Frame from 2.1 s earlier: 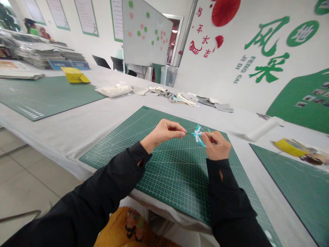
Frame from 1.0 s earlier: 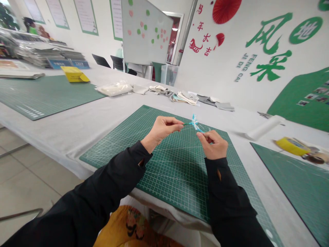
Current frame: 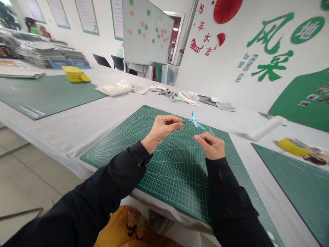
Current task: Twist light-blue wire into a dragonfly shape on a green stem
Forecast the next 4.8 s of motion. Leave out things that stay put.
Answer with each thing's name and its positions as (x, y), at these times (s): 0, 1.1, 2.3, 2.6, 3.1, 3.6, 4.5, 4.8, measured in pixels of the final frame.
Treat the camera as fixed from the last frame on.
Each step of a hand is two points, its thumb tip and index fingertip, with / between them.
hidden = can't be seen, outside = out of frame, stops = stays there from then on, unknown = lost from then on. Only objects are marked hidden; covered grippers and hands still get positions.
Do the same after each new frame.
light-blue wire dragonfly on green stem: (194, 121) (187, 115) (189, 117) (181, 111) (164, 100) (160, 99) (192, 125) (192, 125)
left hand: (185, 125)/(185, 124) (181, 121)/(180, 120) (183, 123)/(182, 122) (176, 119)/(177, 117) (163, 111)/(163, 109) (159, 109)/(159, 108) (187, 131)/(186, 129) (187, 131)/(186, 129)
right hand: (195, 137)/(195, 141) (203, 133)/(199, 136) (199, 132)/(197, 135) (219, 131)/(217, 135) (251, 146)/(253, 146) (257, 146)/(258, 141) (187, 133)/(184, 134) (188, 135)/(184, 137)

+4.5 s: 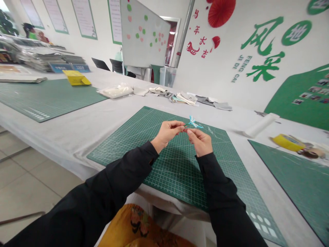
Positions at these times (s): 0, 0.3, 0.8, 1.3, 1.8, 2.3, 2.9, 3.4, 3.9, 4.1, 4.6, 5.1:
light-blue wire dragonfly on green stem: (192, 123) (191, 123) (190, 120) (189, 119) (192, 122) (193, 123) (192, 122) (197, 126) (198, 128) (198, 127) (196, 125) (195, 125)
left hand: (187, 128)/(186, 127) (187, 128)/(186, 127) (187, 128)/(187, 125) (186, 127)/(184, 125) (188, 129)/(187, 127) (189, 130)/(188, 128) (188, 129)/(187, 128) (192, 131)/(190, 129) (194, 133)/(191, 138) stops
right hand: (187, 131)/(185, 132) (188, 132)/(184, 135) (189, 132)/(185, 132) (191, 135)/(187, 141) (208, 128)/(208, 127) (200, 129)/(195, 129) (193, 131)/(188, 132) (192, 131)/(191, 130) (194, 132)/(193, 133) stops

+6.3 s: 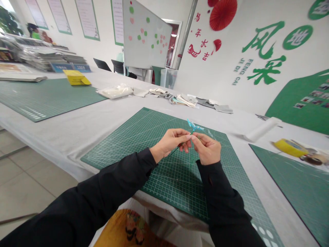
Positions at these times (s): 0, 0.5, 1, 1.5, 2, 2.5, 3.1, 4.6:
light-blue wire dragonfly on green stem: (193, 128) (192, 126) (179, 118) (170, 110) (180, 117) (183, 121) (186, 123) (185, 134)
left hand: (194, 137)/(193, 140) (189, 132)/(189, 133) (176, 125)/(177, 127) (171, 117)/(172, 120) (180, 124)/(180, 126) (183, 128)/(183, 131) (188, 131)/(187, 133) (178, 140)/(179, 143)
right hand: (192, 136)/(191, 136) (190, 136)/(188, 137) (190, 137)/(188, 139) (209, 137)/(206, 139) unknown

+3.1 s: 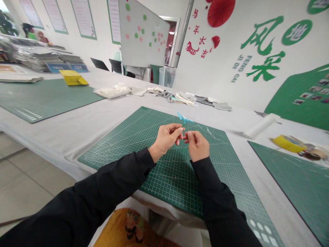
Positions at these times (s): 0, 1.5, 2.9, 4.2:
light-blue wire dragonfly on green stem: (184, 121) (182, 133) (199, 159) (185, 120)
left hand: (185, 129)/(184, 132) (176, 139)/(177, 142) (189, 162)/(189, 164) (184, 129)/(184, 131)
right hand: (190, 132)/(185, 135) (189, 137)/(186, 138) (185, 144)/(185, 143) (193, 132)/(194, 132)

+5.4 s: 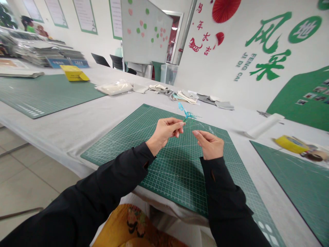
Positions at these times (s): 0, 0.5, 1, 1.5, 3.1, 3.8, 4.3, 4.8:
light-blue wire dragonfly on green stem: (187, 115) (185, 114) (183, 113) (182, 111) (182, 111) (192, 124) (194, 124) (198, 132)
left hand: (185, 123)/(185, 125) (183, 122)/(183, 124) (182, 121)/(182, 122) (181, 120)/(181, 123) (181, 120)/(180, 123) (190, 131)/(188, 135) (191, 132)/(190, 133) (192, 139)/(191, 141)
right hand: (193, 131)/(194, 132) (189, 133)/(189, 135) (192, 133)/(188, 133) (205, 132)/(202, 131) unknown

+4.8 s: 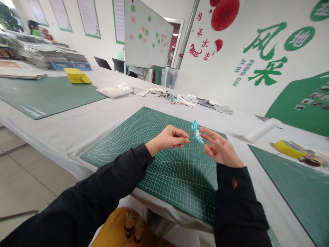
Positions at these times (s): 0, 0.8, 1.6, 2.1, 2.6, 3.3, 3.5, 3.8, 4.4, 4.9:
light-blue wire dragonfly on green stem: (196, 135) (194, 144) (172, 109) (155, 100) (173, 113) (180, 117) (177, 117) (180, 117) stops
left hand: (190, 142)/(190, 144) (186, 151)/(185, 152) (170, 121)/(169, 123) (158, 111)/(158, 112) (172, 122)/(173, 125) (177, 126)/(179, 129) (175, 125)/(177, 128) (177, 125)/(177, 130) (177, 126)/(176, 127) (180, 126)/(179, 128)
right hand: (214, 138)/(205, 131) (241, 145)/(248, 145) (252, 149)/(259, 150) (266, 155)/(273, 157) (214, 114)/(192, 112) (213, 103)/(186, 102) (218, 113)/(196, 116) (225, 132)/(227, 132) (214, 136)/(216, 136) (185, 130)/(183, 124)

